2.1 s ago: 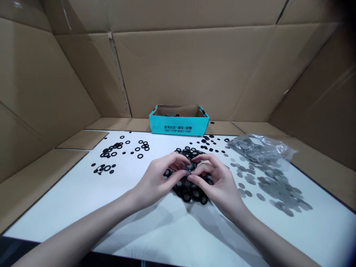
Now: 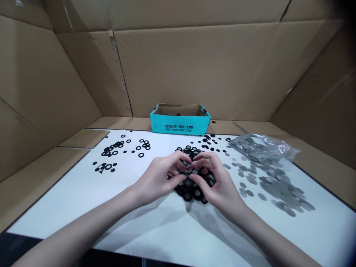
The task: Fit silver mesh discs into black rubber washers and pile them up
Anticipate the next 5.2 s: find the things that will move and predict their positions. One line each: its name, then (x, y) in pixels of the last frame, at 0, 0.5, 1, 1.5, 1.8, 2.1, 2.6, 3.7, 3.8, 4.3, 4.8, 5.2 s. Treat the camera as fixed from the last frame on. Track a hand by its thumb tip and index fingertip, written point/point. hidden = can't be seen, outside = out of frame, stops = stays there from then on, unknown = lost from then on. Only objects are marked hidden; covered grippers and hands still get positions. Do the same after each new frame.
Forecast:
left hand: (184, 175)/(190, 167) (184, 176)/(193, 170) (187, 173)/(192, 166) (185, 176)/(193, 171) (187, 174)/(193, 167) (184, 176)/(193, 173) (185, 173)/(193, 166) (192, 177)/(193, 163) (194, 182)/(196, 165) (195, 182)/(200, 170) (194, 179)/(202, 172) (196, 182)/(204, 172)
right hand: (193, 173)/(195, 162) (195, 172)/(201, 168) (194, 170)/(197, 164) (194, 172)/(199, 164) (194, 172)/(196, 163) (194, 173)/(201, 169) (195, 172)/(199, 166) (194, 170)/(201, 164) (195, 169)/(201, 163) (192, 173)/(197, 164) stops

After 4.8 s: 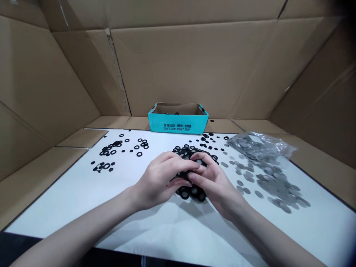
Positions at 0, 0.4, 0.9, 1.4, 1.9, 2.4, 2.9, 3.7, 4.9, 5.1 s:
black rubber washer: (136, 147) (136, 147) (136, 147) (136, 147) hidden hidden hidden (136, 144) (145, 144) (147, 144)
left hand: (190, 177)/(198, 170) (192, 179)/(199, 170) (190, 183)/(201, 171) (181, 174)/(203, 170) (162, 152)/(170, 132) (140, 139)/(143, 127) (138, 147)/(139, 144) (135, 147)/(138, 145) (147, 143)/(146, 142) (149, 144)/(149, 144)
right hand: (189, 173)/(193, 160) (189, 173)/(194, 160) (187, 174)/(191, 161) (186, 175)/(190, 161) (197, 152)/(196, 152) (194, 140)/(195, 150) (231, 146)/(253, 163) (262, 175)/(262, 173) (267, 171)/(271, 167) (265, 169)/(270, 166)

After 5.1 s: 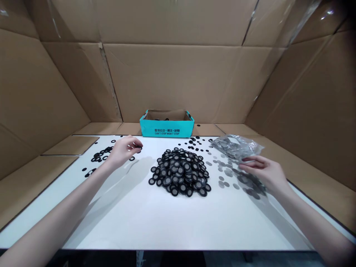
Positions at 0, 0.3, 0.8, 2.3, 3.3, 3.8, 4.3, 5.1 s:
black rubber washer: (140, 148) (140, 149) (156, 157) (168, 168) (168, 173) stops
silver mesh disc: (240, 163) (240, 161) (198, 157) (170, 166) (168, 174) (169, 171) stops
left hand: (142, 148)/(141, 149) (142, 149)/(141, 149) (157, 160)/(156, 157) (165, 170)/(169, 163) (165, 174)/(169, 169) (163, 173)/(170, 168) (167, 171)/(171, 163) (167, 174)/(173, 168)
right hand: (239, 165)/(243, 162) (237, 162)/(241, 161) (199, 158)/(204, 152) (170, 171)/(172, 161) (172, 174)/(177, 167) (173, 172)/(175, 164) (175, 168)/(174, 164) (176, 169)/(176, 165)

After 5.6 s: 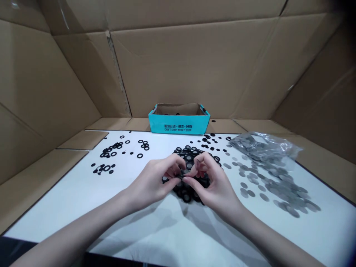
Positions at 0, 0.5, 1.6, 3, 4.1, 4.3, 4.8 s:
left hand: (178, 179)/(184, 173) (180, 177)/(185, 168) (180, 179)/(187, 169) (185, 184)/(199, 173) (139, 155)/(144, 152) stops
right hand: (188, 175)/(196, 171) (188, 174)/(192, 170) (188, 174)/(193, 170) (183, 177)/(190, 165) (229, 147)/(227, 153) (254, 161)/(255, 167) (271, 178)/(265, 174)

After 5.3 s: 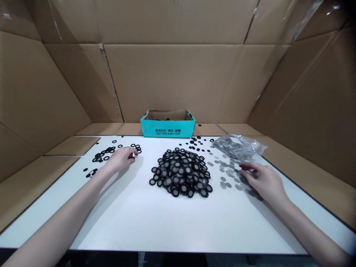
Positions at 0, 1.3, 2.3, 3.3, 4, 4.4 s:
black rubber washer: (132, 156) (166, 167) (169, 168) stops
silver mesh disc: (241, 170) (176, 169) (171, 169) stops
left hand: (133, 159)/(136, 157) (168, 173)/(169, 163) (170, 170)/(171, 168) stops
right hand: (240, 171)/(238, 169) (183, 170)/(173, 157) (174, 171)/(172, 161) (174, 171)/(176, 164) stops

